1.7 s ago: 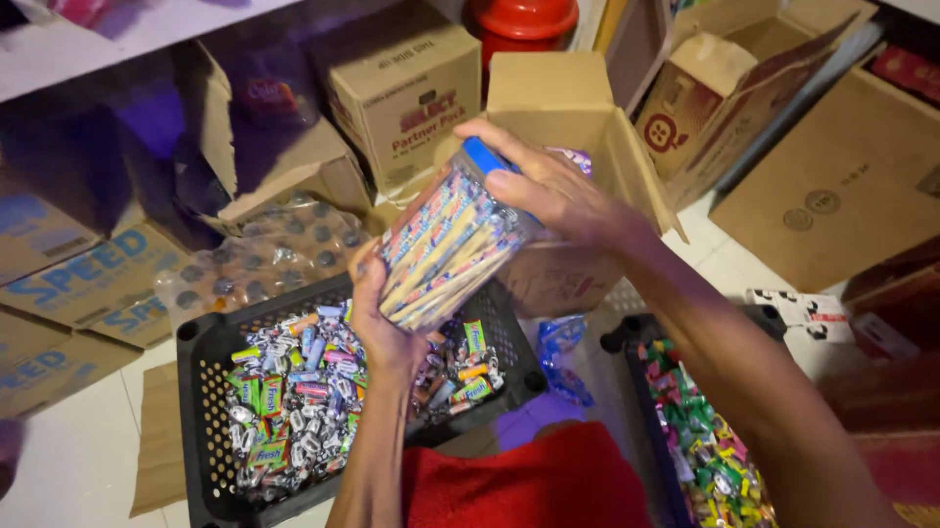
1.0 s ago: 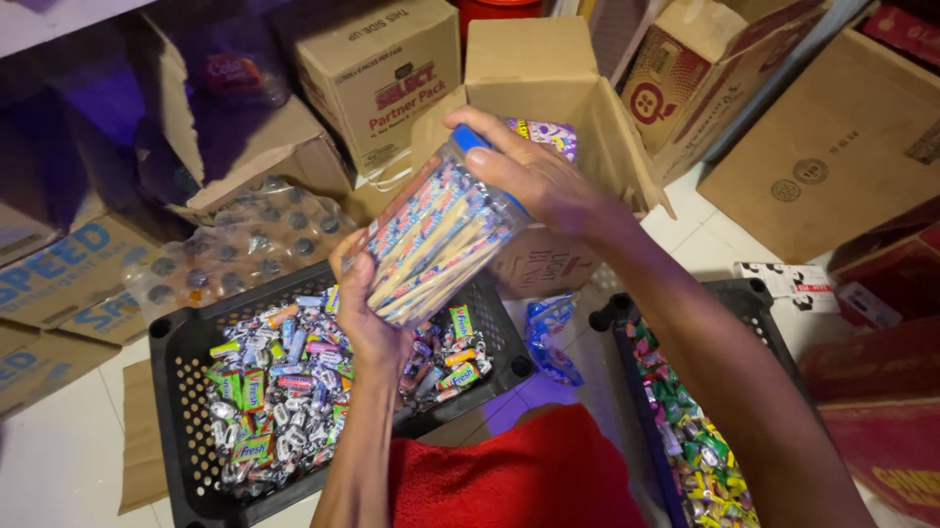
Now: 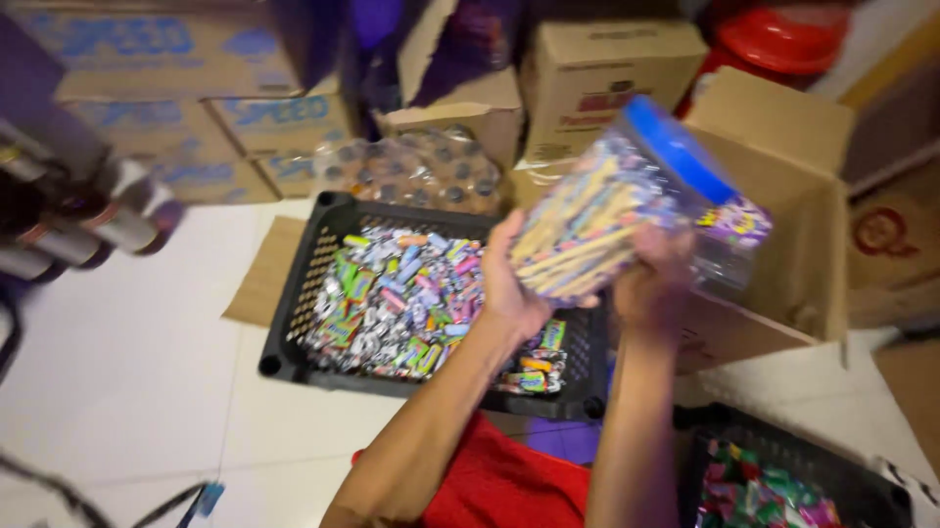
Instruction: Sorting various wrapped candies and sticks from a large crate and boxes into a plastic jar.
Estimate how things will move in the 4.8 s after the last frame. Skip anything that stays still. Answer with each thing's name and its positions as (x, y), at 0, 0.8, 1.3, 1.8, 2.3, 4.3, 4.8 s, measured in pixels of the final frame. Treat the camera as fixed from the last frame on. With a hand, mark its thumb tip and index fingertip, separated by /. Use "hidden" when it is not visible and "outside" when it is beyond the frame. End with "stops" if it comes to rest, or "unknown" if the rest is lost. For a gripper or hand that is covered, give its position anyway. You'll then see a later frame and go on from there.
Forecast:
blue-lidded jar of wrapped sticks: (614, 208) (377, 321) outside outside outside hidden hidden
pile of assorted wrapped candies: (411, 305) (411, 305) (411, 305) (411, 305) (411, 305) (445, 314) (456, 319)
left hand: (512, 211)/(577, 201) (414, 406)/(324, 236) outside outside outside (540, 330)/(523, 291) (469, 319)/(448, 289)
right hand: (638, 232)/(661, 169) (381, 429)/(386, 280) (318, 356)/(300, 299) (337, 312)/(331, 289) (379, 299)/(367, 283) (818, 279)/(803, 280) unknown

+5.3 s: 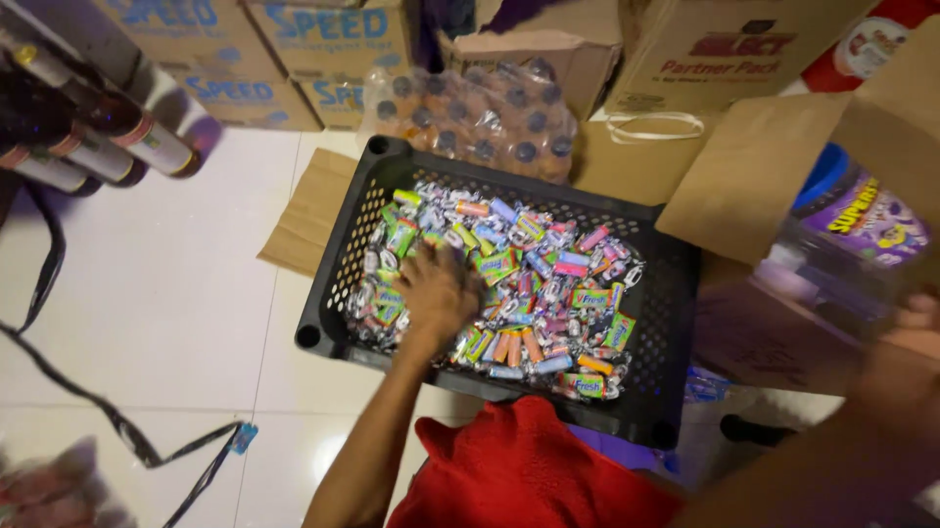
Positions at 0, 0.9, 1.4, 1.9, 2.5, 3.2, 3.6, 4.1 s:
empty clear plastic jar with pink and yellow label: (822, 279) (822, 279) (822, 279) (831, 264) (854, 225) (824, 298) (687, 282) (637, 277)
pile of assorted wrapped candies: (496, 289) (490, 302) (515, 288) (520, 281) (501, 286) (487, 292) stops
left hand: (473, 278)/(448, 247) (564, 290)/(538, 242) (623, 337)/(609, 268) (631, 346)/(622, 278) (609, 382)/(625, 336) (608, 316)/(619, 291) (595, 279)/(611, 247) (560, 263)/(624, 275)

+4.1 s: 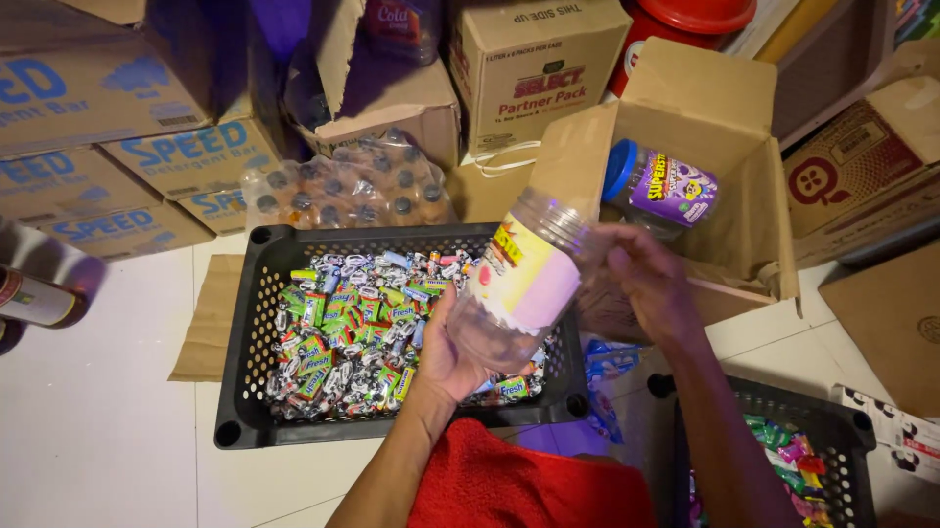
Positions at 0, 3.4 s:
empty clear plastic jar with pink and yellow label: (517, 282) (575, 316)
left hand: (444, 287)/(504, 283) (546, 433)/(547, 358)
right hand: (617, 251)/(599, 235) (610, 407)/(613, 383)

